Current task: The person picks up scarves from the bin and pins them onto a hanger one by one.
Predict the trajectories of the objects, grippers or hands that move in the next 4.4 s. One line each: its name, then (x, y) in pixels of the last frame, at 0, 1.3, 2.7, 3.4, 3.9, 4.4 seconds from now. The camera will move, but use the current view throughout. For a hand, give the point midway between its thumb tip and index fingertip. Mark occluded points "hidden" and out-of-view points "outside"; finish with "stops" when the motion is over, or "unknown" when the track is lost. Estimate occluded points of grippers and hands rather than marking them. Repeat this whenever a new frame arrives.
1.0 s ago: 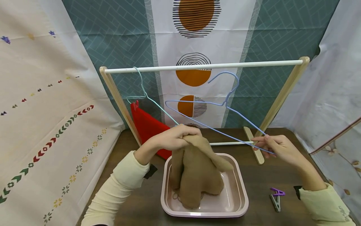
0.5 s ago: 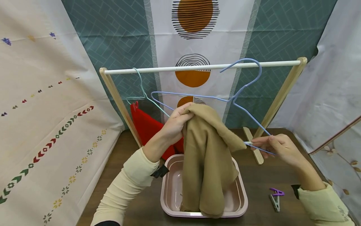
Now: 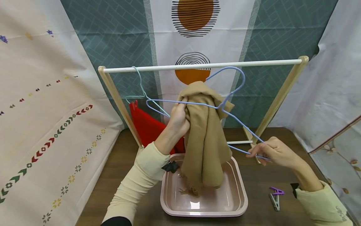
blue wire hanger: (220, 108) (217, 109) (212, 107) (214, 102) (222, 101) (224, 101)
tan fringed scarf: (204, 138) (201, 157) (196, 155) (208, 158) (210, 156) (205, 159)
left hand: (187, 93) (203, 120) (193, 111) (210, 130) (185, 145) (182, 138)
right hand: (255, 151) (260, 151) (253, 152) (254, 151) (265, 148) (263, 149)

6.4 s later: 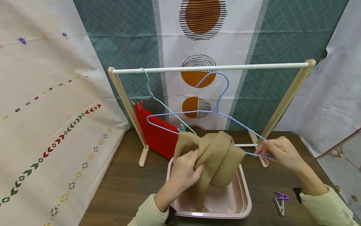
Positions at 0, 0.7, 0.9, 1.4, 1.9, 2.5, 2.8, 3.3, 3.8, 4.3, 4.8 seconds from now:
blue wire hanger: (215, 112) (200, 115) (205, 108) (205, 110) (206, 113) (208, 116) (207, 112) (213, 109) (216, 105) (214, 106) (211, 111)
tan fringed scarf: (210, 160) (202, 163) (208, 162) (212, 160) (214, 164) (209, 163) (209, 162) (212, 161) (213, 155) (212, 155) (207, 157)
left hand: (199, 159) (228, 152) (236, 165) (216, 167) (172, 157) (165, 121) (176, 117) (177, 125) (183, 155) (188, 158) (175, 137)
right hand: (263, 150) (244, 154) (244, 153) (249, 155) (255, 155) (256, 162) (253, 158) (256, 152) (258, 149) (257, 149) (255, 151)

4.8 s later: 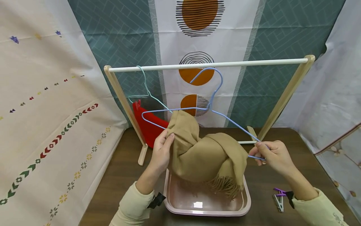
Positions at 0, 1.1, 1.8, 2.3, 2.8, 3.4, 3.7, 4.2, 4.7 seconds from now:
blue wire hanger: (209, 109) (207, 111) (200, 109) (196, 111) (199, 120) (207, 115) (214, 111) (207, 113) (211, 109)
tan fringed scarf: (206, 156) (197, 152) (203, 160) (202, 160) (209, 167) (210, 165) (208, 161) (208, 165) (204, 162)
left hand: (173, 136) (210, 141) (226, 164) (234, 163) (207, 157) (168, 136) (159, 126) (167, 127) (148, 144)
right hand: (254, 149) (254, 151) (242, 150) (237, 154) (248, 154) (254, 154) (259, 154) (261, 150) (263, 147)

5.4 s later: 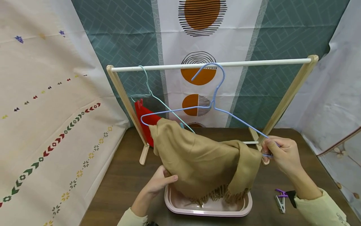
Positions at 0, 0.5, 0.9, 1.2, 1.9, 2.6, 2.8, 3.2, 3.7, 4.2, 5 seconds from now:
blue wire hanger: (212, 107) (210, 110) (210, 111) (211, 107) (214, 106) (209, 121) (209, 120) (223, 115) (236, 102) (229, 101) (209, 113)
tan fringed scarf: (206, 162) (205, 164) (205, 164) (205, 160) (205, 160) (207, 162) (207, 162) (216, 170) (218, 161) (215, 159) (201, 163)
left hand: (179, 172) (185, 166) (178, 152) (178, 153) (178, 152) (170, 132) (168, 132) (166, 143) (167, 149) unknown
right hand: (264, 146) (263, 147) (264, 148) (263, 146) (264, 146) (270, 153) (269, 151) (282, 145) (291, 138) (285, 138) (270, 143)

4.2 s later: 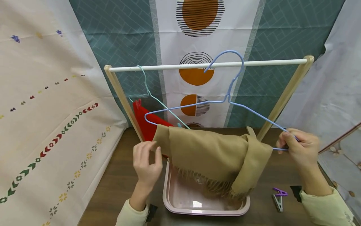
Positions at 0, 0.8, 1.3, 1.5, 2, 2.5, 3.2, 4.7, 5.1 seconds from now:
blue wire hanger: (227, 101) (207, 113) (200, 116) (198, 117) (191, 115) (198, 117) (194, 114) (177, 123) (199, 113)
tan fringed scarf: (213, 158) (200, 163) (194, 163) (194, 163) (192, 163) (188, 164) (184, 162) (184, 168) (196, 163)
right hand: (281, 137) (267, 142) (261, 143) (258, 143) (249, 144) (255, 144) (251, 143) (237, 149) (256, 141)

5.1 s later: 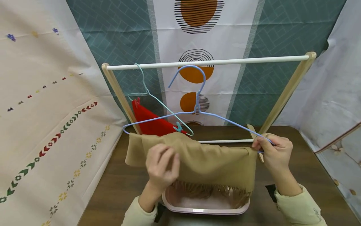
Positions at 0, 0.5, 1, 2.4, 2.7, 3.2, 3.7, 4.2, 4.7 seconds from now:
blue wire hanger: (197, 112) (214, 102) (228, 104) (224, 103) (221, 111) (221, 112) (229, 133) (225, 121) (225, 123)
tan fringed scarf: (195, 163) (207, 157) (198, 159) (207, 158) (208, 158) (208, 167) (208, 171) stops
left hand: (175, 150) (169, 155) (151, 149) (159, 151) (161, 138) (166, 145) (174, 150) (169, 154) (164, 158)
right hand: (255, 140) (273, 131) (280, 135) (283, 135) (279, 140) (273, 141) (236, 142) (234, 126) (235, 126)

